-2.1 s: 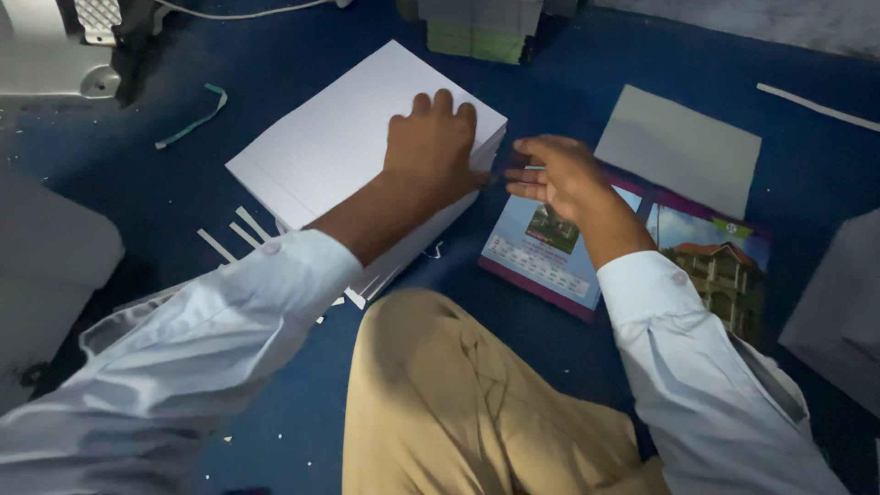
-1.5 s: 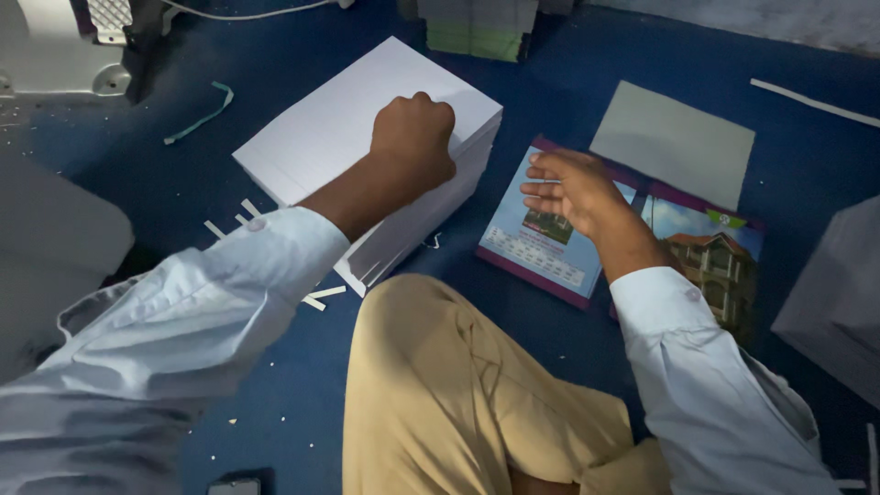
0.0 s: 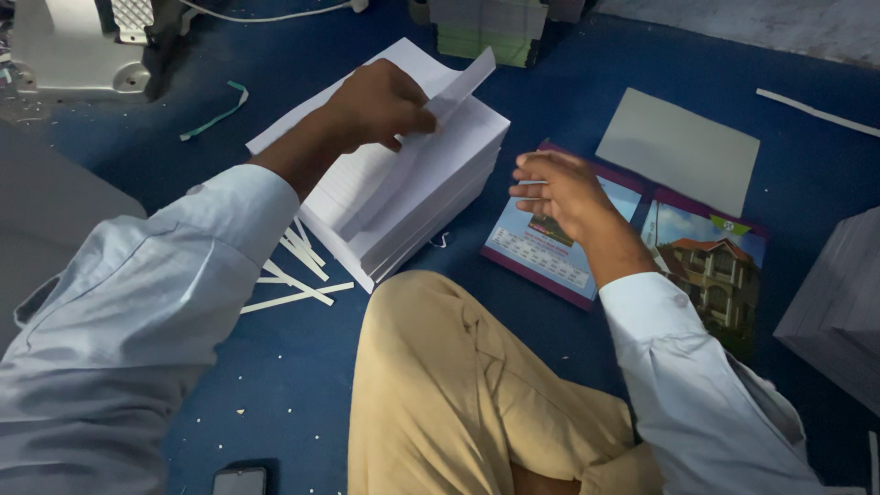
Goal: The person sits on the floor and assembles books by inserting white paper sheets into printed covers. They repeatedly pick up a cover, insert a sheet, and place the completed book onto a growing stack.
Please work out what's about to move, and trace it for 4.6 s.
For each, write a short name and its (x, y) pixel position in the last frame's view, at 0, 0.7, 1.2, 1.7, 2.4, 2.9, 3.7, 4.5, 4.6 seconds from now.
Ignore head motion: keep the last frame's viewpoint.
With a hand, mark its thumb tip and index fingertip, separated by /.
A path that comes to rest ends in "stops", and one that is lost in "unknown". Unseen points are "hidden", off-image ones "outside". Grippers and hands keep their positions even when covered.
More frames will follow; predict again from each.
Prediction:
bundle of white ruled sheets: (360, 165) (364, 164) (366, 166) (355, 134) (377, 132) (438, 104) (644, 172) (606, 242) (605, 241)
left hand: (431, 126)/(425, 114) (427, 117)/(415, 104) (436, 132)/(424, 123) (447, 145)/(428, 109) (436, 208)/(451, 210) (473, 192)/(462, 177) (629, 216)/(622, 215) (587, 264)/(588, 261) (589, 261)/(589, 260)
right hand: (522, 161)/(522, 159) (502, 159)/(498, 159) (472, 113)/(448, 141) (446, 128)/(432, 148) (430, 147)/(429, 149) (479, 149)/(478, 134) (634, 235)/(650, 228) (601, 285)/(599, 279) (618, 287)/(612, 283)

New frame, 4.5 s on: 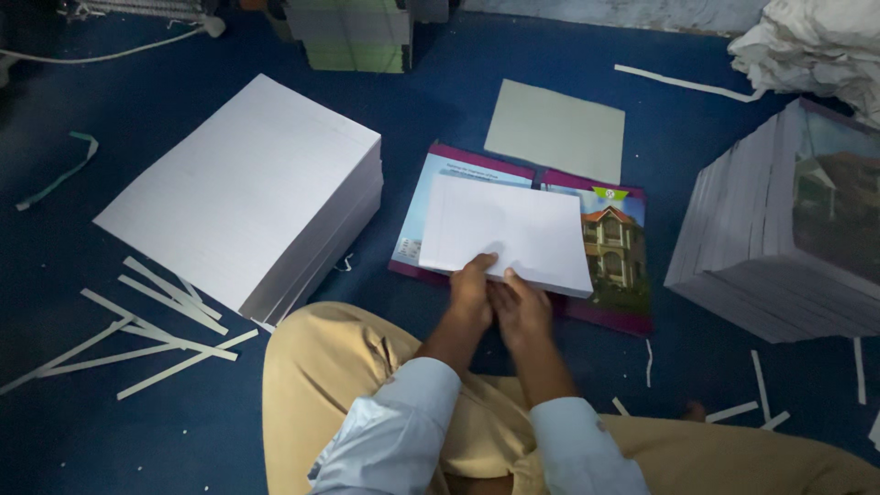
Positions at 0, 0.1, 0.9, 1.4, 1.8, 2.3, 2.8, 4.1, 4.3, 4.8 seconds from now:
bundle of white ruled sheets: (506, 231) (505, 231) (500, 237) (512, 242) (540, 207) (516, 223) (541, 206) (515, 205) (510, 210) (501, 216)
left hand: (492, 256)/(495, 252) (494, 253)/(495, 251) (483, 261)/(475, 265) (483, 254)/(479, 250) (492, 214)/(493, 213) (474, 227)/(473, 229) (476, 209)/(511, 216) (493, 222)/(490, 217) (490, 229)/(481, 220) (476, 230)/(473, 220)
right hand: (510, 273)/(509, 267) (525, 271)/(521, 268) (573, 255)/(576, 263) (579, 271)/(564, 262) (582, 257)/(579, 240) (553, 278)/(551, 262) (557, 266)/(560, 254) (511, 264)/(522, 250) (507, 267)/(518, 257) (590, 282)/(584, 287)

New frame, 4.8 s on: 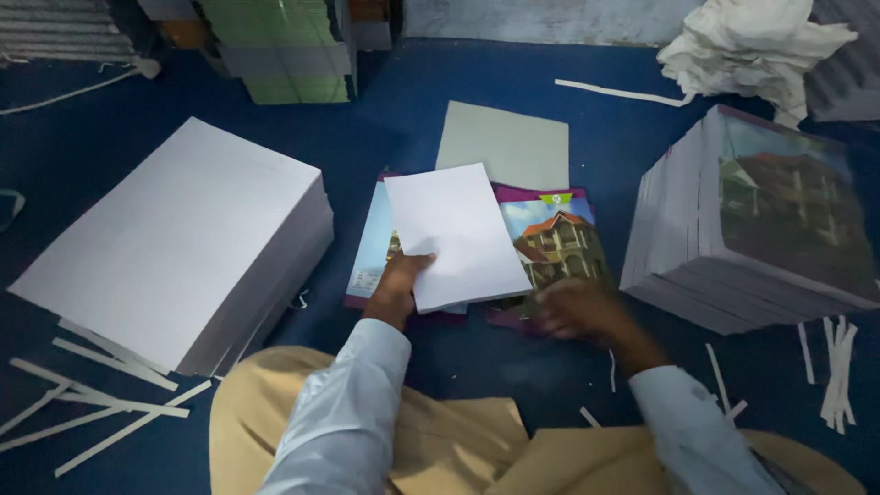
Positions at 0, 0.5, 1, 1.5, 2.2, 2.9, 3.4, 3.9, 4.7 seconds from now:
bundle of white ruled sheets: (457, 237) (455, 248) (453, 254) (453, 255) (428, 256) (452, 323) stops
front cover with house picture: (555, 254) (560, 259) (562, 267) (570, 244) (506, 236) (460, 248) (453, 256) stops
left hand: (432, 253)/(429, 243) (425, 265)/(416, 251) (425, 272)/(419, 263) (424, 270)/(416, 265) (425, 268)/(422, 267) (394, 245)/(416, 259) (392, 245)/(412, 262) (391, 245)/(410, 259) (428, 264)/(429, 264)
right hand: (547, 295)/(543, 300) (572, 301)/(591, 294) (569, 310)/(606, 292) (622, 269)/(636, 257) (558, 272)/(570, 260) (511, 284)/(521, 271) (503, 287)/(514, 274) (502, 289)/(511, 278) (496, 297)/(508, 289)

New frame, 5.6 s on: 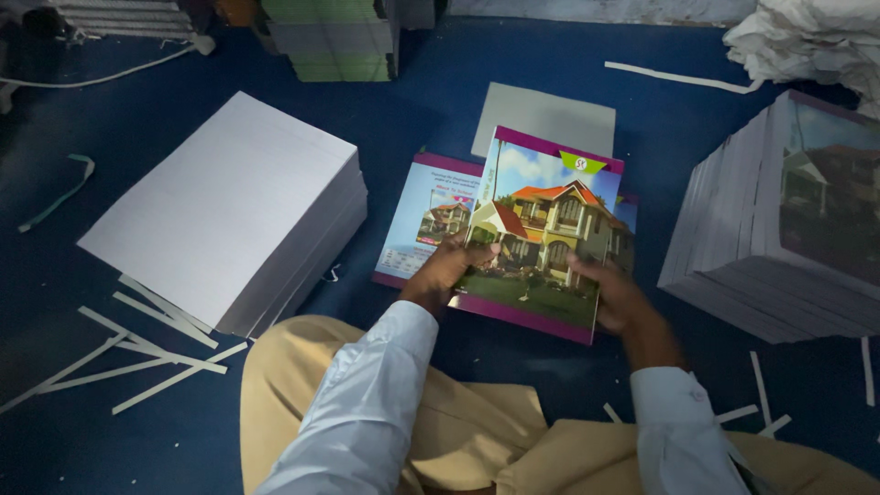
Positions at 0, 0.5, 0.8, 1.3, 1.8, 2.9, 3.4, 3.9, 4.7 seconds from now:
bundle of white ruled sheets: (500, 312) (514, 311) (519, 290) (526, 278) (534, 268) stops
front cover with house picture: (539, 231) (558, 227) (590, 217) (602, 210) (614, 205) stops
light blue back cover: (437, 220) (437, 220) (437, 220) (447, 231) (444, 198) (466, 227) (415, 183) (445, 220) (445, 236)
left hand: (497, 250)/(494, 236) (486, 221)/(495, 231) (489, 278)/(482, 245) (470, 296)/(470, 272) (463, 212)/(462, 187) (435, 242)/(429, 230) (407, 203)/(400, 178) (464, 234)/(469, 229) (495, 290)/(475, 254)
right hand: (573, 258)/(559, 260) (582, 253)/(582, 244) (608, 247)/(609, 240) (620, 241)/(614, 233) (629, 241)/(621, 231) (631, 241)/(615, 231) (634, 240)/(621, 230) stops

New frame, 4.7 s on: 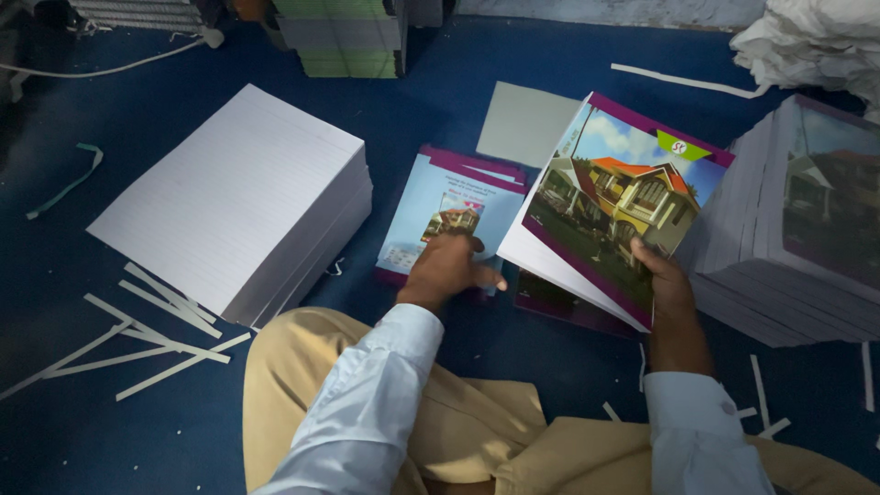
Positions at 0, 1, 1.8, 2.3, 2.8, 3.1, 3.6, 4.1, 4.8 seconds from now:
bundle of white ruled sheets: (539, 261) (550, 257) (536, 279) (519, 300) (504, 320) stops
front cover with house picture: (624, 205) (639, 196) (604, 214) (567, 228) (529, 250) (525, 254) (522, 252) (530, 248) (526, 255)
light blue back cover: (454, 224) (474, 153) (481, 241) (473, 251) (511, 330) (513, 331) (515, 331) (542, 328) hidden
left hand: (498, 286)/(479, 250) (444, 182)/(434, 168) (459, 244)/(457, 241) (469, 251)/(469, 238) (451, 226)/(472, 236) (462, 229)/(480, 241) (475, 237)/(479, 237) (487, 229)/(492, 227) (484, 237)/(486, 231)
right hand: (636, 242)/(628, 228) (645, 239)/(634, 225) (619, 244)/(612, 242) (592, 254)/(585, 249) (559, 267)/(555, 272) (554, 268)/(548, 268) (550, 266)/(544, 262) (560, 260)/(573, 259) (556, 265)/(551, 266)

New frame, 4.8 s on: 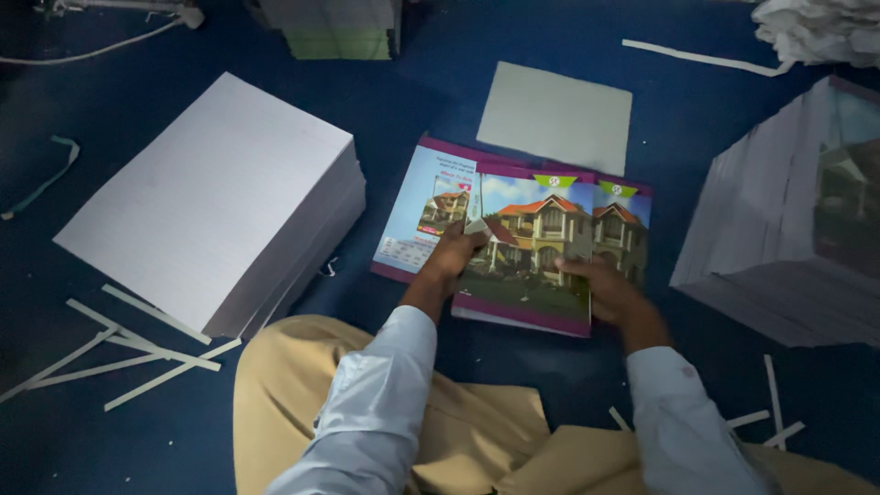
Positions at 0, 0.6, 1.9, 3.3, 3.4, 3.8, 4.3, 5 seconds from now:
bundle of white ruled sheets: (509, 322) (512, 323) (475, 319) (483, 327) stops
front cover with house picture: (529, 252) (530, 246) (501, 235) stops
clear plastic sheet: hidden hidden (558, 115) (561, 103) (553, 102) (544, 105) stops
left hand: (485, 234)/(487, 226) (489, 231)/(488, 225) (465, 240)/(460, 230) stops
right hand: (561, 262)/(556, 262) (555, 259)/(580, 261) (585, 178)/(609, 173) (560, 159)/(596, 165) (565, 156)/(601, 150) (583, 145)/(604, 135) (543, 139)/(601, 109) (562, 147)/(612, 125)

